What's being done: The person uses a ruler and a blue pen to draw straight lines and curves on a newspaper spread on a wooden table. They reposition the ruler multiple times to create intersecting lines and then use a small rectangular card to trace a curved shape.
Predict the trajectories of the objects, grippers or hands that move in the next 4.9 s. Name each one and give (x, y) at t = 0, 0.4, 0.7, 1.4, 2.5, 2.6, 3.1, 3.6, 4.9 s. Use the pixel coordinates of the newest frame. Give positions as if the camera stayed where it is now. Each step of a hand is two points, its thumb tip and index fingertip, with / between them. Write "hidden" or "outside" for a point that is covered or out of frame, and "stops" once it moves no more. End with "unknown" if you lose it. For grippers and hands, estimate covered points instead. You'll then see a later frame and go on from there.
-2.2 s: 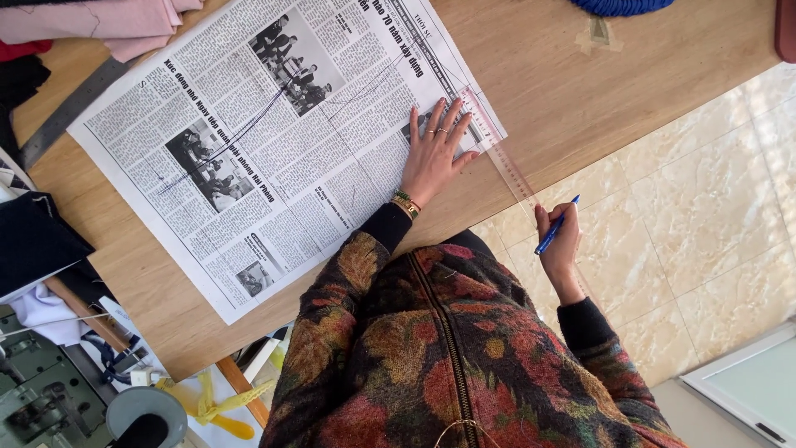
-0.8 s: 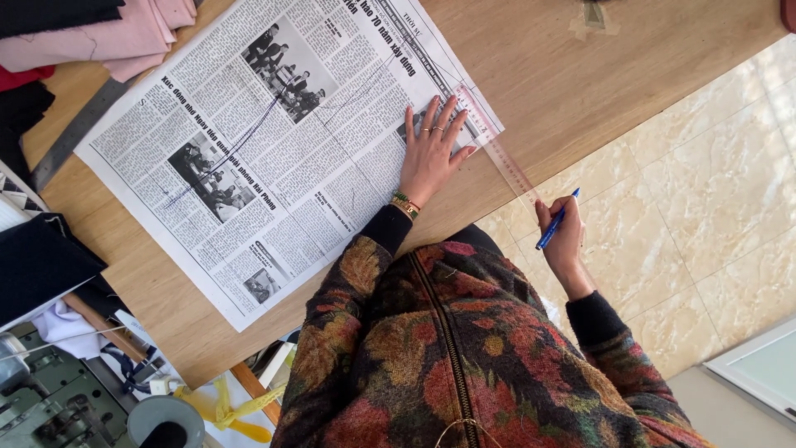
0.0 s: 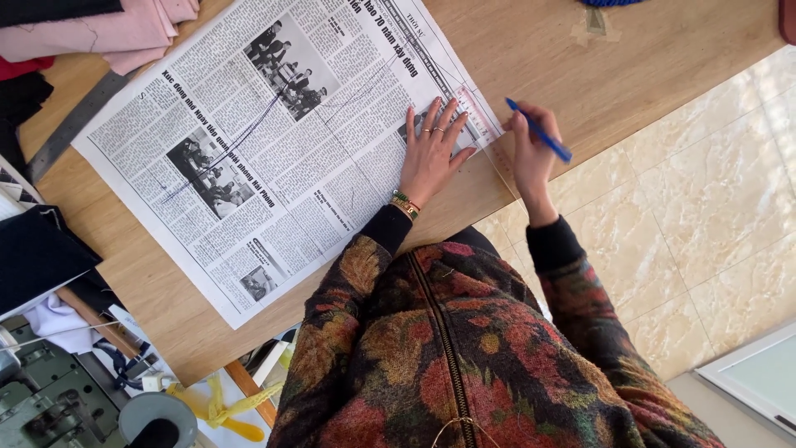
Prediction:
clear plastic ruler with red markings: (514, 184) (489, 162) (489, 160) (488, 161) (465, 127) (435, 143) (289, 171) (347, 231) (342, 235)
blue pen: (539, 131) (509, 90) (506, 89) (505, 91) (513, 218) (508, 220) (503, 204) (511, 204) (501, 164)
left hand: (477, 147)/(467, 112) (476, 148)/(466, 111) (475, 147)/(467, 111) (475, 147)/(466, 110) (491, 191)/(491, 189) (446, 160)/(465, 172) (299, 148)/(279, 122) (383, 207)/(390, 189) (383, 214)/(390, 193)
right hand: (517, 114)/(522, 106) (482, 77)/(488, 90) (480, 77)/(486, 89) (481, 76)/(485, 89) (492, 200)/(505, 208) (481, 202)/(497, 207) (490, 187)/(485, 178) (503, 194)/(493, 173) (470, 158)/(469, 157)

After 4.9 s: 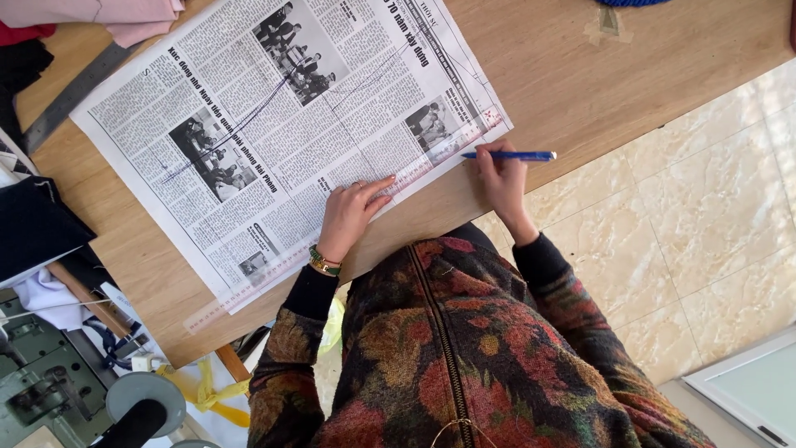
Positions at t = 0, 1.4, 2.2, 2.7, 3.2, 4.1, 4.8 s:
clear plastic ruler with red markings: (345, 220) (352, 216) (424, 199) (430, 220) stops
blue pen: (510, 156) (503, 158) (524, 137) (525, 134) (525, 134) (526, 79) (500, 123)
left hand: (386, 201)/(394, 180) (386, 199)/(395, 178) (441, 183)/(435, 160) stops
right hand: (479, 148)/(477, 147) (493, 136)/(479, 134) (508, 125)/(498, 124) (509, 124)/(498, 122) (509, 124)/(499, 123) (503, 74)/(500, 73) (475, 129)/(477, 128)

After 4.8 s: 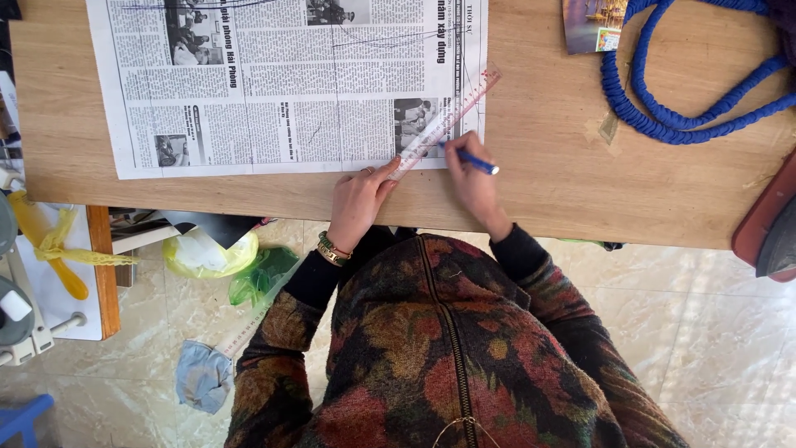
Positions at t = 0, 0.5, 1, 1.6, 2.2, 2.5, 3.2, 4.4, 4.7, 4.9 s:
clear plastic ruler with red markings: (363, 210) (363, 212) (347, 165) (339, 166) stops
blue pen: (469, 158) (516, 101) (467, 158) (468, 153) (469, 147) (475, 143) (491, 135) (464, 163) (465, 158) (467, 151)
left hand: (394, 182)/(400, 161) (394, 183)/(400, 161) (376, 151)/(383, 132) (411, 164)/(399, 140) stops
right hand: (446, 149)/(448, 150) (499, 96)/(495, 96) (439, 158)/(445, 154) (441, 150)/(446, 149) (444, 141)/(449, 143) (450, 136)/(453, 139) (469, 120)/(472, 123) (437, 163)/(443, 163) (437, 158)/(443, 156) (440, 150)/(446, 148)

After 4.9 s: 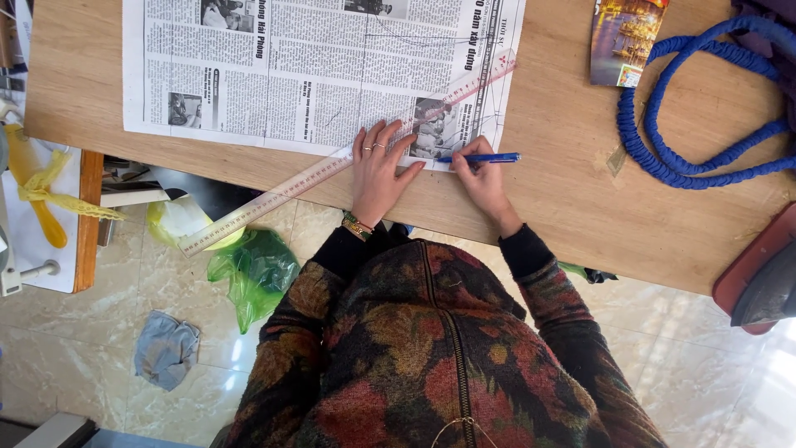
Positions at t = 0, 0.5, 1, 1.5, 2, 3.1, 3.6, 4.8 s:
clear plastic ruler with red markings: (351, 154) (351, 152) (352, 154) (352, 153) (351, 154) (368, 135) (320, 187) (407, 80)
blue pen: (479, 158) (481, 155) (507, 146) (524, 144) (491, 153) (469, 158) (455, 174) (496, 131)
newspaper sheet: (323, 25) (323, 25) (323, 25) (323, 25) (323, 25) (323, 25) (323, 25) (311, 11)
left hand: (426, 162)/(415, 137) (426, 163)/(415, 138) (426, 162)/(416, 137) (426, 162)/(415, 137) (426, 162)/(415, 137) (373, 147)/(360, 127) (359, 187)/(358, 156) (352, 156)/(336, 120)
right hand: (453, 153)/(458, 152) (456, 147)/(462, 148) (490, 130)/(491, 131) (512, 122)/(510, 126) (468, 139)/(472, 143) (450, 153)/(461, 140) (422, 173)/(442, 162) (463, 125)/(490, 130)

